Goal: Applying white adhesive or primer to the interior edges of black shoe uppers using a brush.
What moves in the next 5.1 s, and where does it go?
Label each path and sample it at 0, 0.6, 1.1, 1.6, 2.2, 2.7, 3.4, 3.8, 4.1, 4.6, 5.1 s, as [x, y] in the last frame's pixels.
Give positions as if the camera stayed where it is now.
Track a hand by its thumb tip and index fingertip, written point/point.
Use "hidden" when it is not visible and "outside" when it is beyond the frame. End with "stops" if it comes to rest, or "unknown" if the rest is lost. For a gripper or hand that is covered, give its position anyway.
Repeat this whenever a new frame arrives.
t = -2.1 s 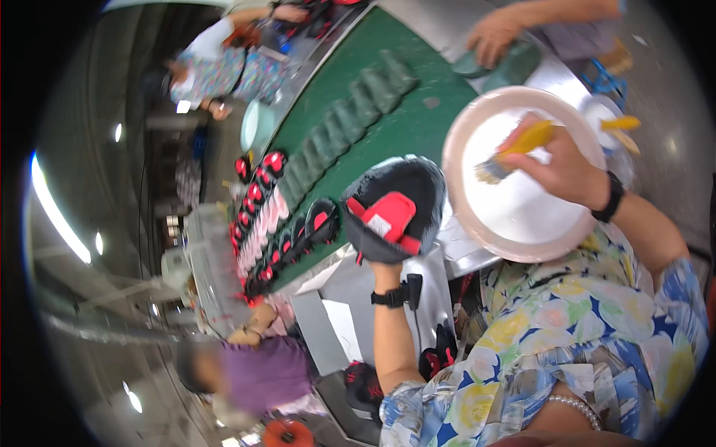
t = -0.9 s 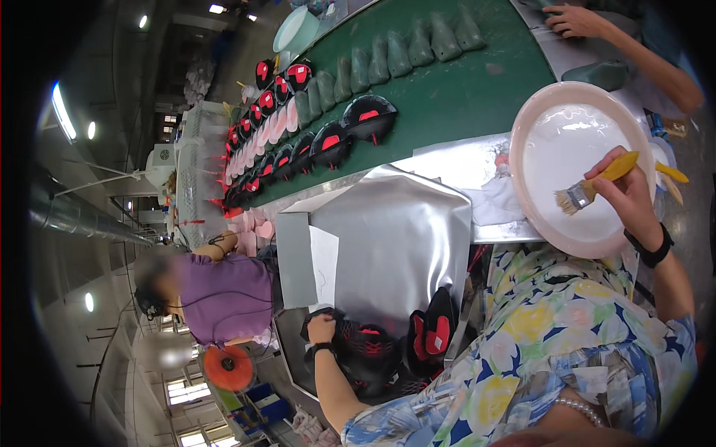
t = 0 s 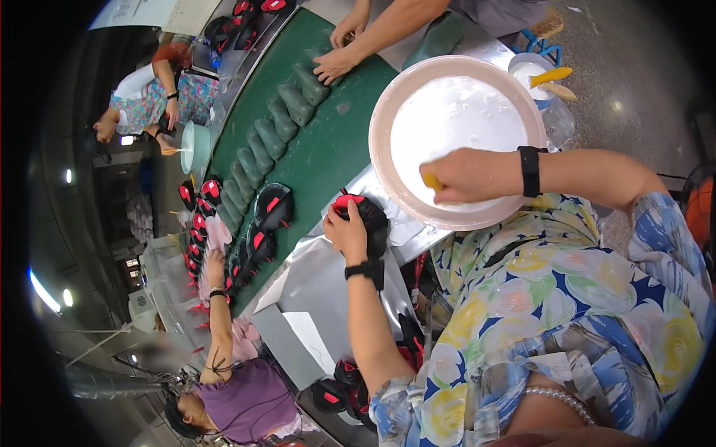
yellow-handled brush: [432, 180] [425, 102] [444, 107] [444, 124] [449, 115] [427, 146] [437, 133] [451, 166] [456, 135] [486, 124] [468, 132]
black and red shoe upper: [360, 223] [363, 221] [395, 148] [423, 123] [410, 185] [434, 207] [431, 204] [369, 183] [322, 192] [274, 209] [272, 217]
left hand: [350, 206]/[333, 203] [305, 207]/[314, 193] [341, 160]/[319, 147] [355, 174]/[297, 170] [351, 191]/[343, 166] [386, 204]/[382, 181] [347, 188]/[356, 170] [319, 201]/[329, 177] [299, 222]/[297, 209] [289, 226]/[276, 222] [362, 364]/[350, 369]
right hand: [443, 196]/[439, 179] [424, 114]/[430, 99] [433, 120]/[445, 111] [432, 120]/[440, 126] [445, 132]/[447, 114] [429, 163]/[424, 137] [445, 167]/[444, 147] [450, 188]/[449, 167] [454, 147]/[455, 137] [487, 124]/[484, 111] [467, 128]/[461, 121]

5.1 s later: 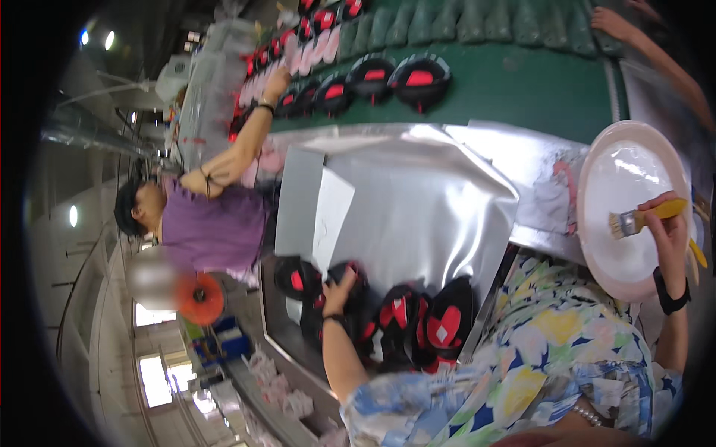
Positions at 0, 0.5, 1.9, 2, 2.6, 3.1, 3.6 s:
yellow-handled brush: [647, 217] [639, 229] [664, 192] [663, 192] [656, 211] [645, 235] [659, 212]
black and red shoe upper: [346, 286] [414, 174] [590, 176] [593, 175] [576, 167] [560, 231] [549, 214]
left hand: [355, 274]/[336, 269] [417, 206]/[421, 182] [577, 156]/[568, 114] [579, 156]/[571, 113] [564, 145]/[558, 110] [552, 202]/[556, 170] [523, 203]/[528, 161]
right hand: [649, 214]/[650, 205] [639, 230]/[642, 223] [659, 195]/[663, 192] [659, 195]/[662, 193] [654, 216]/[653, 208] [639, 244]/[648, 231] [652, 224]/[659, 211]

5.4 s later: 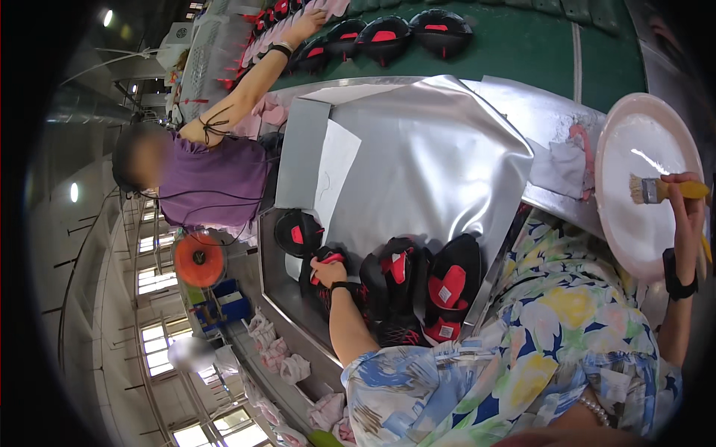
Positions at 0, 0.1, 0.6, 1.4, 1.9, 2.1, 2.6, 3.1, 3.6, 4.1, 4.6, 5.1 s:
yellow-handled brush: [667, 190] [665, 195] [655, 204] [661, 204] [636, 185] [630, 191] [684, 153] [680, 172] [673, 182] [669, 219] [686, 189] [686, 189]
black and red shoe upper: [327, 272] [326, 267] [456, 151] [450, 122] [495, 161] [485, 160] [581, 158] [617, 118] [616, 119] [593, 211] [595, 180] [577, 178]
left hand: [336, 259]/[309, 258] [338, 248]/[326, 242] [441, 144]/[446, 156] [423, 128]/[418, 100] [484, 172]/[485, 150] [469, 144]/[471, 129] [565, 142]/[571, 102] [587, 130]/[598, 98] [603, 121]/[575, 55] [590, 159]/[595, 142] [571, 155]/[585, 153] [541, 151]/[556, 139]
right hand: [673, 185]/[673, 176] [669, 193]/[669, 183] [657, 203]/[659, 197] [657, 204]/[659, 196] [632, 193]/[638, 186] [626, 207]/[633, 196] [680, 160]/[685, 151] [683, 166]/[676, 170] [678, 179]/[670, 177] [664, 225]/[675, 219] [679, 200]/[685, 190] [676, 196]/[681, 187]

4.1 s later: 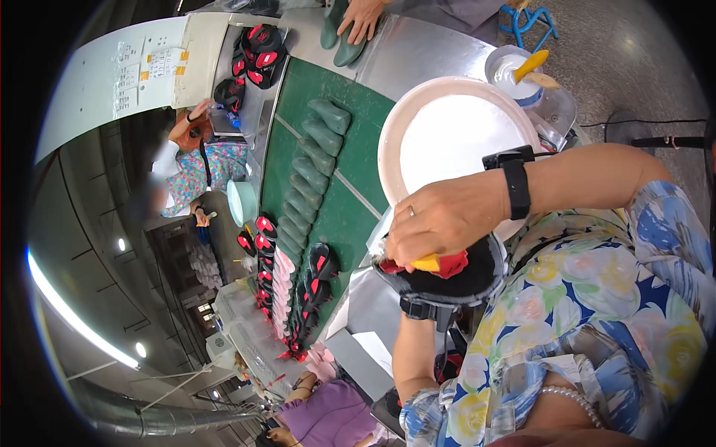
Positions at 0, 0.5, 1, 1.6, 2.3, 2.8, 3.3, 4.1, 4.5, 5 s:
yellow-handled brush: [409, 261] [413, 191] [424, 175] [431, 236] [440, 158] [468, 150] [458, 177] [466, 180] [442, 200] [398, 176]
black and red shoe upper: [441, 266] [428, 245] [430, 249] [377, 246] [350, 238] [314, 268] stops
black and red shoe upper: hidden hidden hidden hidden hidden hidden [472, 355] [388, 295] [399, 291] [394, 268]
left hand: [405, 250]/[408, 221] [404, 256]/[416, 230] [399, 272]/[403, 245] [385, 261]/[370, 244] [361, 259]/[345, 256] [335, 281]/[329, 284] [477, 347]/[467, 339] [385, 323]/[385, 313] [396, 284]/[384, 282] [362, 272]/[352, 255]
right hand: [418, 263]/[411, 254] [419, 211]/[415, 194] [422, 204]/[420, 186] [435, 246]/[428, 230] [434, 172]/[436, 164] [466, 148]/[463, 135] [455, 173]/[446, 165] [465, 182]/[461, 171] [448, 210]/[446, 198] [402, 193]/[396, 173]

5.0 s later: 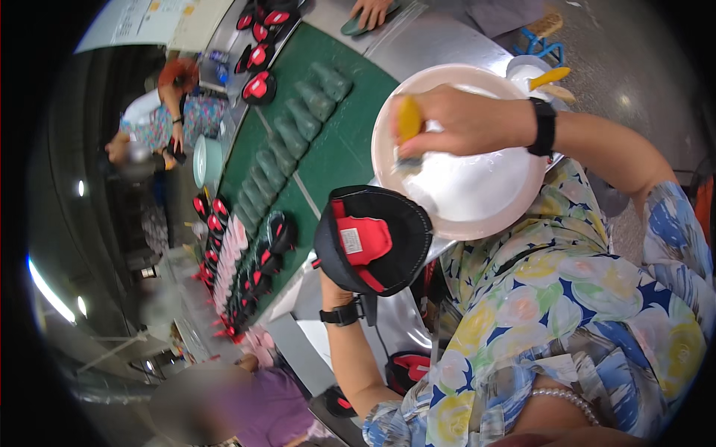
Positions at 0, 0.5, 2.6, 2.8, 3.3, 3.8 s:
yellow-handled brush: [409, 134] [420, 133] [438, 154] [491, 129] [457, 125] [457, 157]
black and red shoe upper: [373, 240] [354, 201] [334, 214] [297, 216] [284, 239] [284, 239]
left hand: [328, 245]/[319, 225] [375, 222]/[342, 208] [341, 240]/[324, 228] [303, 228]/[291, 222] [314, 341]/[303, 338] [447, 403]/[464, 398]
right hand: [410, 151]/[406, 132] [408, 144]/[427, 131] [440, 164]/[442, 154] [488, 125]/[488, 117] [452, 115]/[446, 111] [453, 152]/[448, 141]

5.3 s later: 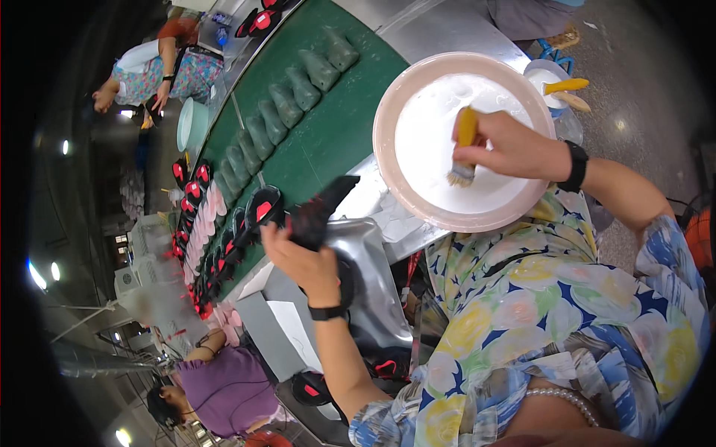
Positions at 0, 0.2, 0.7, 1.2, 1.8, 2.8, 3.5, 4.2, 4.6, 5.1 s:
yellow-handled brush: [464, 146] [451, 150] [461, 117] [431, 90] [445, 136] [454, 115] [446, 141] [478, 135] [470, 119] [452, 149]
black and red shoe upper: [318, 213] [380, 227] [346, 216] [380, 177] [388, 154] hidden hidden [263, 199] [251, 206] [251, 206]
black and red shoe upper: [341, 279] [341, 279] [341, 279] [341, 279] [341, 279] [341, 279] [341, 279] [341, 279] [319, 279] [361, 260]
left hand: [317, 243]/[298, 226] [397, 271]/[380, 254] [325, 223]/[310, 200] [368, 184]/[331, 162] [365, 184]/[306, 172] unknown
right hand: [460, 157]/[463, 142] [446, 167]/[450, 149] [463, 140]/[461, 122] [420, 109]/[432, 91] [434, 140]/[441, 139] [448, 139]/[447, 114] [441, 169]/[441, 144] [476, 134]/[478, 126] [468, 122]/[470, 115] [444, 163]/[450, 146]

